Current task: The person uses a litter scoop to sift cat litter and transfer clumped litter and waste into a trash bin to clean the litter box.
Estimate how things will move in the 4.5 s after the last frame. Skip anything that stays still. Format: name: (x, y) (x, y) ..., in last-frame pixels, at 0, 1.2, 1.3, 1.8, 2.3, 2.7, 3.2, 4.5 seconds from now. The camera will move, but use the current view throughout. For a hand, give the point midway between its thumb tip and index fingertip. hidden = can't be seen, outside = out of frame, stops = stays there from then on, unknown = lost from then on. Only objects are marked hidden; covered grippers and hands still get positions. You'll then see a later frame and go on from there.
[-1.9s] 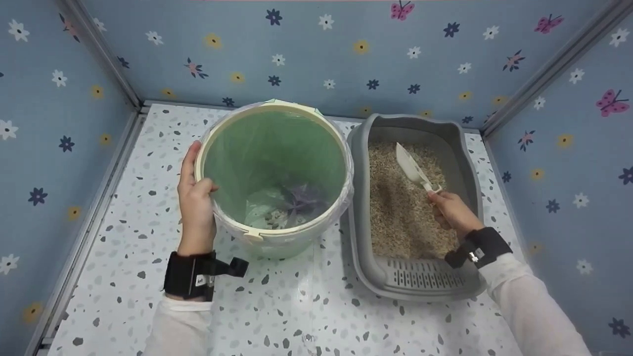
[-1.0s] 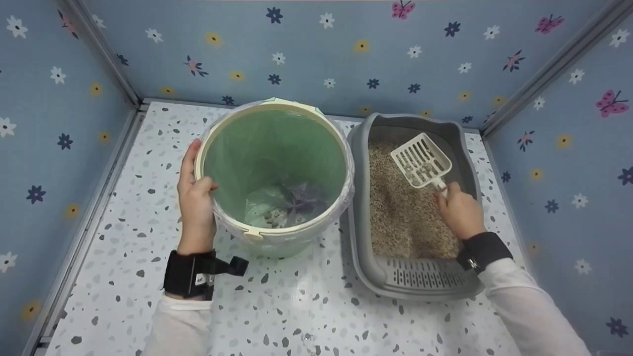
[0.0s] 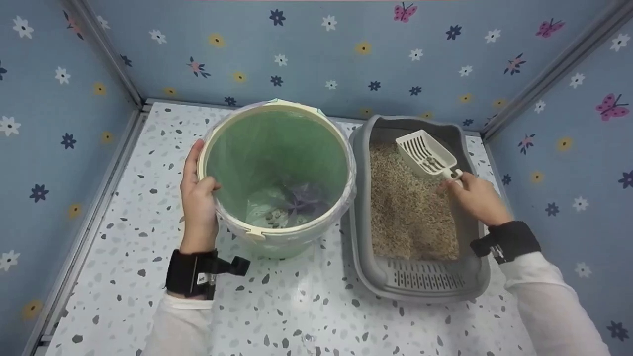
white slotted litter scoop: (429, 155) (346, 128) (339, 131) (313, 144) (333, 136) (397, 120) (430, 150) (418, 192)
right hand: (444, 179) (388, 145) (382, 143) (362, 143) (387, 138) (430, 149) (446, 178) (427, 205)

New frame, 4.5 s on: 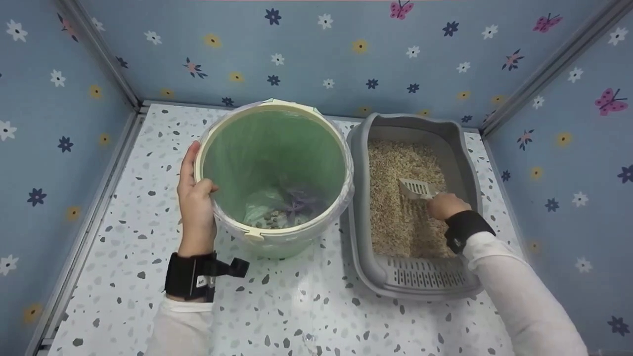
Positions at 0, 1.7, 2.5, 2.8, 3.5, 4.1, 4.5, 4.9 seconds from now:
white slotted litter scoop: (417, 190) (415, 171) (413, 166) (414, 165) (418, 157) (422, 151) (417, 158) (421, 163)
right hand: (426, 203) (412, 169) (412, 175) (409, 182) (409, 179) (416, 170) (418, 177) (422, 187)

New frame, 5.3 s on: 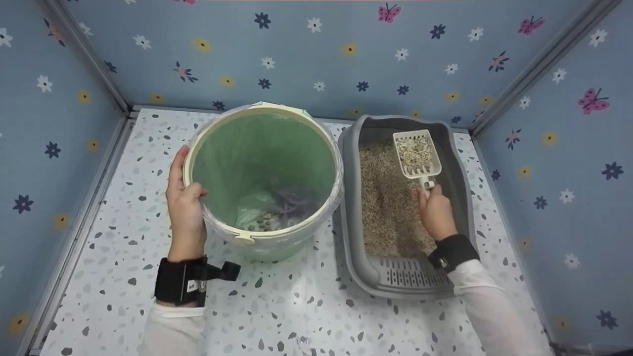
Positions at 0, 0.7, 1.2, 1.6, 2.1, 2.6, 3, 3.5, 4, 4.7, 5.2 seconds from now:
white slotted litter scoop: (418, 157) (425, 152) (423, 150) (416, 155) (415, 164) (405, 169) (407, 171) (410, 169) (408, 165) (394, 135) (345, 116)
right hand: (416, 186) (420, 183) (424, 182) (423, 186) (416, 193) (410, 198) (412, 198) (422, 198) (421, 195) (415, 170) (379, 148)

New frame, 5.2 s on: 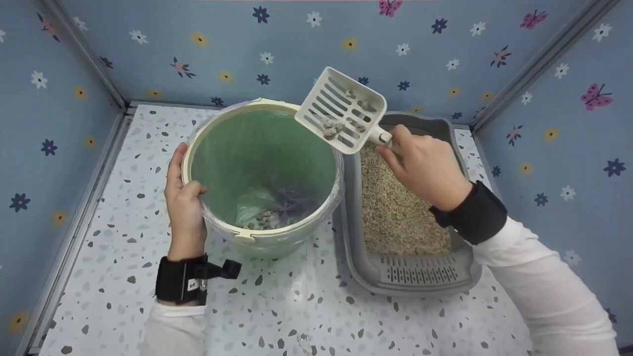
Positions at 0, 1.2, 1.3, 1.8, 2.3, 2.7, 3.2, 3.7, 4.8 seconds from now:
white slotted litter scoop: (345, 113) (321, 129) (327, 126) (374, 101) (405, 125) (399, 156) (391, 174) (383, 183) (373, 175)
right hand: (380, 146) (374, 137) (379, 136) (403, 142) (417, 158) (410, 176) (399, 192) (388, 196) (375, 183)

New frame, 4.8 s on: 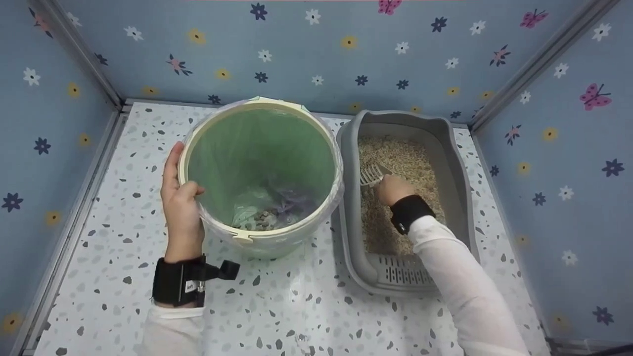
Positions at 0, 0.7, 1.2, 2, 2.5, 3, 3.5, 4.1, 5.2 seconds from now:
white slotted litter scoop: (372, 175) (371, 166) (370, 161) (369, 157) (373, 162) (384, 158) (387, 154) (400, 146) (412, 151)
right hand: (374, 182) (367, 175) (365, 173) (363, 175) (371, 180) (386, 179) (386, 179) (396, 177) (415, 179)

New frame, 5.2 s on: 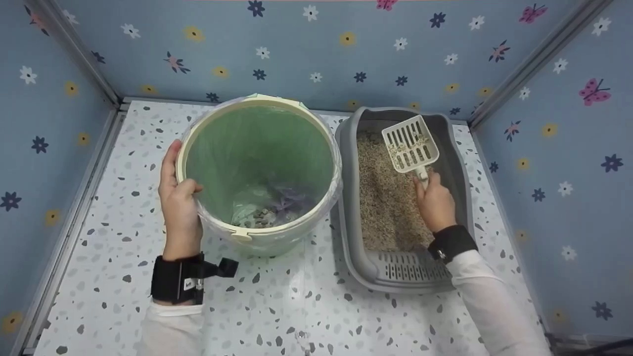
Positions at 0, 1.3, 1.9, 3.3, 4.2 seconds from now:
white slotted litter scoop: (411, 147) (401, 164) (395, 166) (421, 195) (421, 209)
left hand: (180, 160) (180, 161) (181, 161) (177, 171) (397, 271)
right hand: (414, 176) (405, 190) (400, 193) (433, 220) (434, 231)

